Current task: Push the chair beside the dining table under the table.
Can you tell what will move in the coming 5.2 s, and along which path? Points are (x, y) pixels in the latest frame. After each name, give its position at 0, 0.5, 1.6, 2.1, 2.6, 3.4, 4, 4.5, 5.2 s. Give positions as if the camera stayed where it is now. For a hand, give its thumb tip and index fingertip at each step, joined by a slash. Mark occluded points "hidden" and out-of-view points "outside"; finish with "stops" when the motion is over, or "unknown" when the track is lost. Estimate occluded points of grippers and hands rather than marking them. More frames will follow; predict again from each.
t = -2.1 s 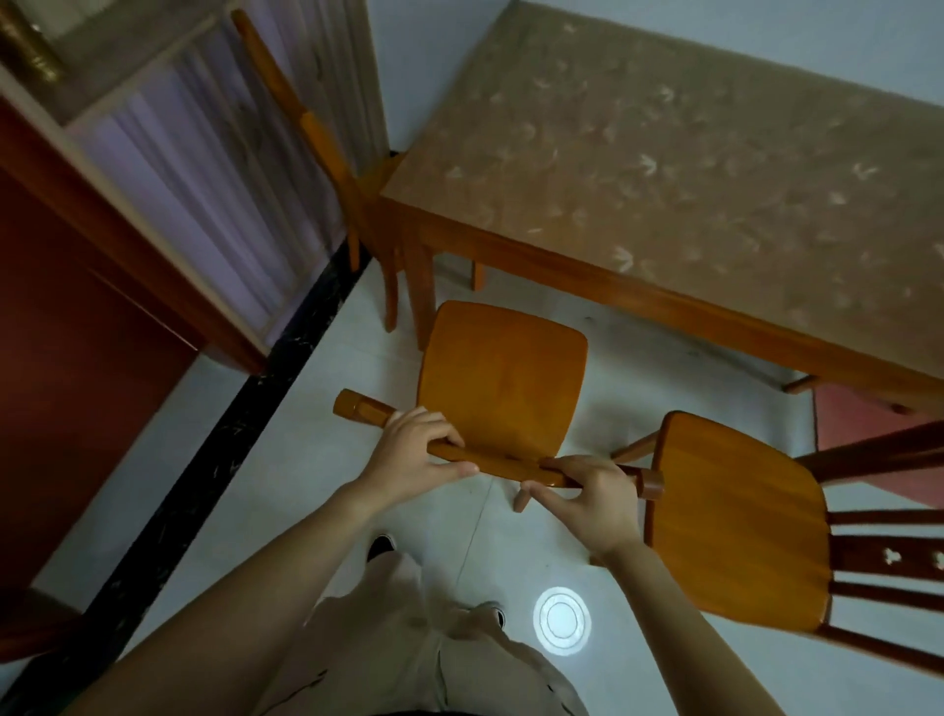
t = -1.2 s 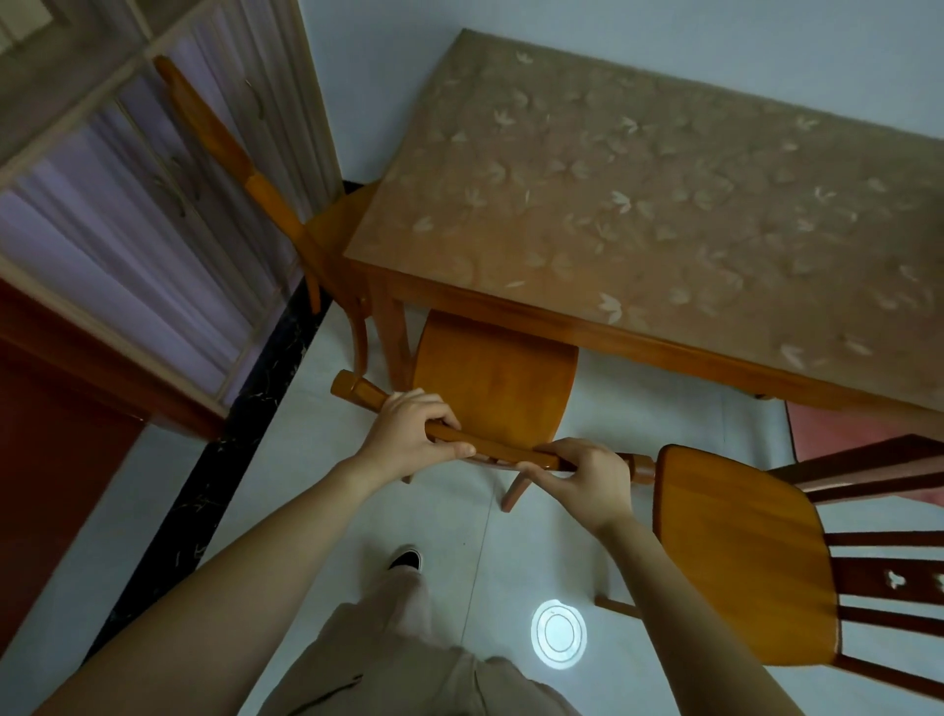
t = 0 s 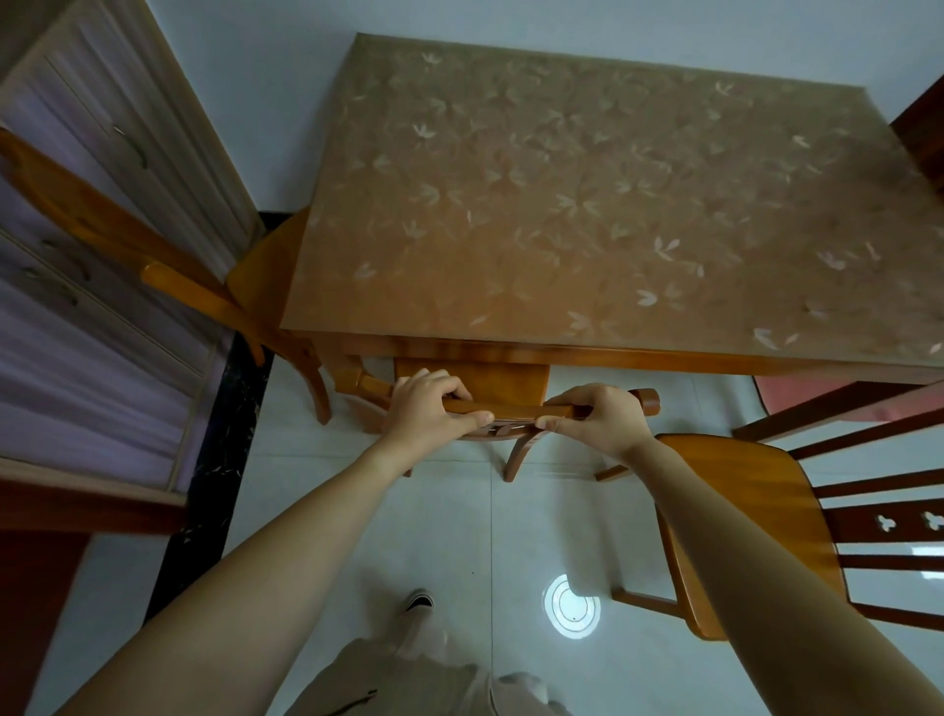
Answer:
wooden slat-back dining chair: (490, 399) (495, 395) (531, 402) stops
left hand: (494, 408)/(468, 404) (502, 403)/(479, 398) (514, 440)/(514, 390) outside/(777, 675) outside outside outside outside outside
right hand: (539, 414)/(546, 406) (548, 405)/(555, 400) (597, 432)/(601, 404) outside outside outside outside outside outside

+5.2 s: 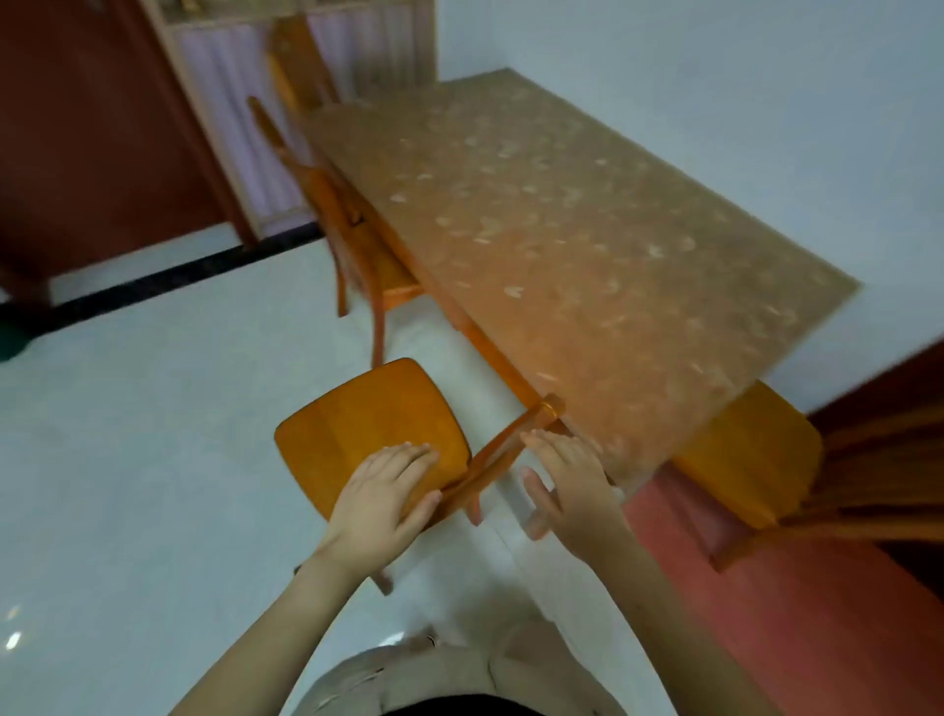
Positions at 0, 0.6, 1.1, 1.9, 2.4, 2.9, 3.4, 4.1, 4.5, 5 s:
wooden slat-back dining chair: (420, 435) (402, 461) (403, 462) (390, 462) (356, 466) (323, 448) (283, 448) (276, 477) (286, 491) (296, 483)
left hand: (436, 488)/(436, 454) (453, 525)/(426, 509) (443, 508)/(420, 520) (397, 511)/(372, 523) (268, 538)/(249, 538) (171, 498)/(163, 491) (37, 474)/(59, 471) outside outside/(4, 485) (21, 481)/(49, 462)
right hand: (528, 467)/(526, 441) (499, 486)/(481, 462) (495, 476)/(484, 460) (459, 485)/(456, 470) (341, 528)/(359, 508) (225, 501)/(232, 492) (104, 492)/(141, 489) (37, 556)/(70, 551) (8, 558)/(60, 555) (17, 532)/(85, 531)

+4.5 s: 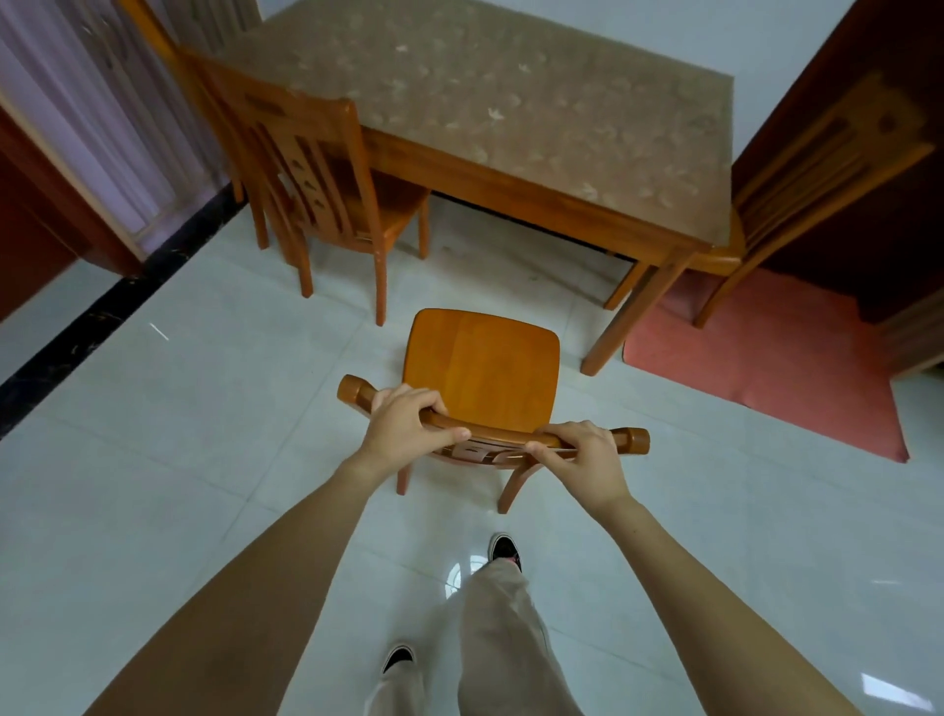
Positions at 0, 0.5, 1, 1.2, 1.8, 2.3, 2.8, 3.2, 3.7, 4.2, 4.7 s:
wooden slat-back dining chair: (482, 402) (482, 394) (483, 368) (484, 359) (492, 316) (492, 295) (494, 279) (500, 269) (508, 268) stops
left hand: (469, 428)/(445, 423) (467, 405)/(444, 398) (465, 358)/(444, 355) (465, 341)/(444, 337) (474, 256)/(457, 257) (465, 215)/(450, 219) (473, 181)/(459, 180) (487, 164)/(474, 164) (499, 155)/(485, 155) stops
right hand: (529, 441)/(531, 435) (528, 416)/(529, 414) (520, 369)/(524, 369) (517, 356)/(522, 352) (523, 265)/(525, 274) (508, 223)/(513, 238) (509, 192)/(517, 208) (523, 182)/(529, 194) (535, 170)/(541, 184) stops

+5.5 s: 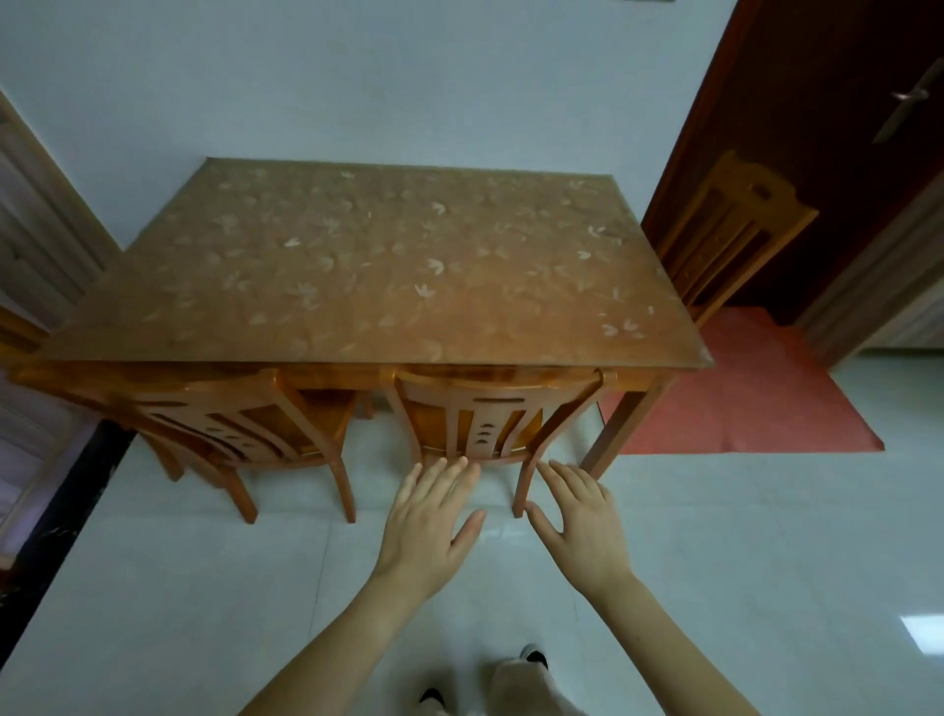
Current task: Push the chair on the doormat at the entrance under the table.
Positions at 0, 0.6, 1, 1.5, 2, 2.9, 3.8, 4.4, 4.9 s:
wooden slat-back dining chair: (715, 251) (715, 251) (715, 251) (715, 251) (715, 251) (715, 251) (715, 251) (715, 251) (706, 234)
left hand: (482, 504)/(476, 462) (558, 532)/(556, 480) (811, 622)/(782, 564) outside outside outside/(935, 240) (824, 157)/(803, 155) (786, 153)/(766, 157) (785, 175)/(775, 186)
right hand: (528, 499)/(540, 464) (637, 569)/(652, 534) (896, 674)/(905, 632) outside outside outside (836, 156)/(824, 150) (783, 138)/(762, 144) (774, 170)/(758, 179)

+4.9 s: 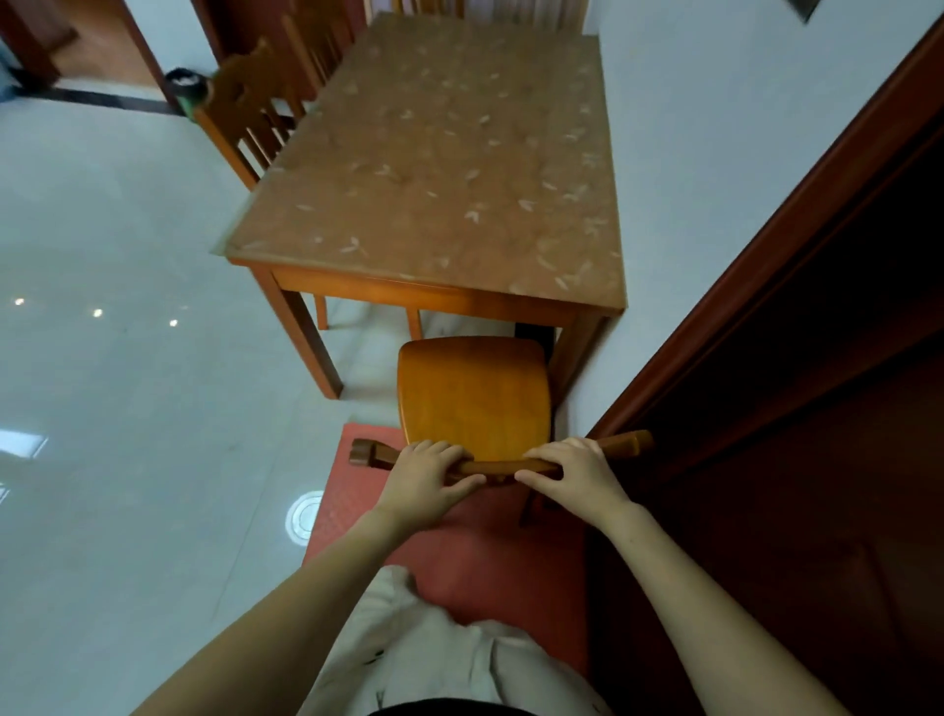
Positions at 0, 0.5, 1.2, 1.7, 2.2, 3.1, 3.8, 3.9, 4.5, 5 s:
wooden slat-back dining chair: (479, 428) (482, 428) (482, 420) (477, 407) (474, 394) (474, 377) (489, 368) (489, 366) (497, 360) (499, 355)
left hand: (485, 474)/(473, 460) (490, 467)/(472, 461) (483, 442)/(466, 436) (460, 419)/(449, 413) (443, 384)/(435, 380) (440, 339)/(431, 338) (459, 314)/(448, 316) (461, 313)/(451, 314) (474, 302)/(464, 302) (478, 295)/(467, 295)
right hand: (516, 470)/(519, 456) (520, 466)/(526, 455) (511, 441)/(518, 434) (491, 421)/(500, 418) (471, 390)/(481, 388) (465, 339)/(476, 345) (482, 313)/(491, 321) (485, 311)/(494, 318) (498, 297)/(507, 307) (502, 288)/(511, 299)

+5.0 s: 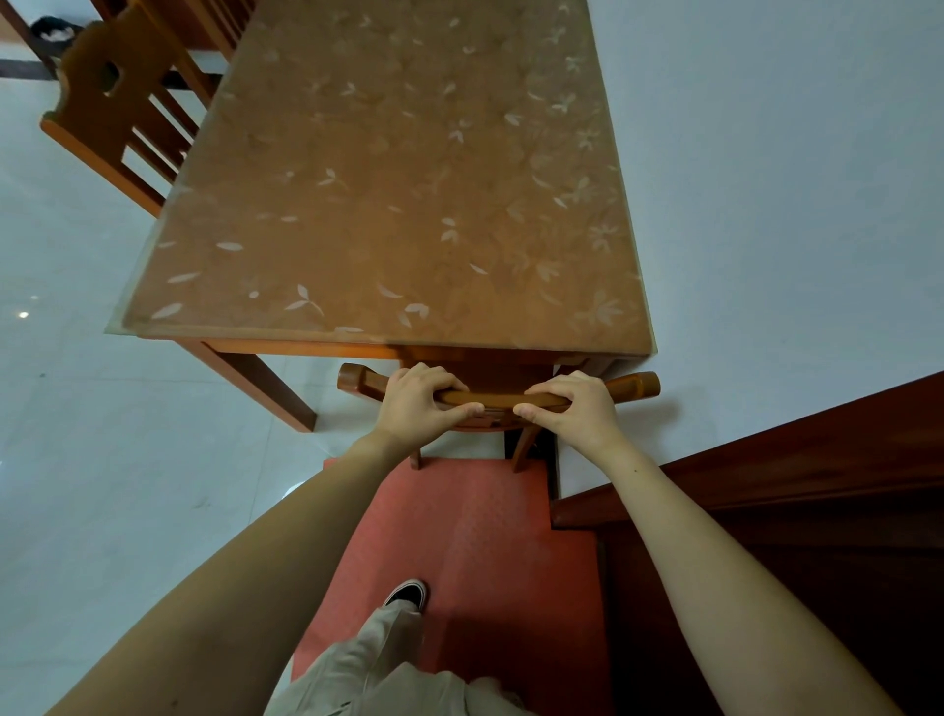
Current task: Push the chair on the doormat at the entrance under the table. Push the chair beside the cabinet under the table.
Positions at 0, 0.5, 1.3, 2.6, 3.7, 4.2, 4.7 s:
wooden slat-back dining chair: (496, 391) (495, 391) (498, 395) (486, 369) (486, 369) (486, 369) hidden
left hand: (483, 401)/(466, 394) (485, 391)/(468, 384) (484, 384)/(470, 379) outside/(291, 633) outside outside outside
right hand: (518, 399)/(524, 393) (520, 388)/(525, 382) (519, 386)/(525, 379) (391, 688)/(399, 593) outside outside outside

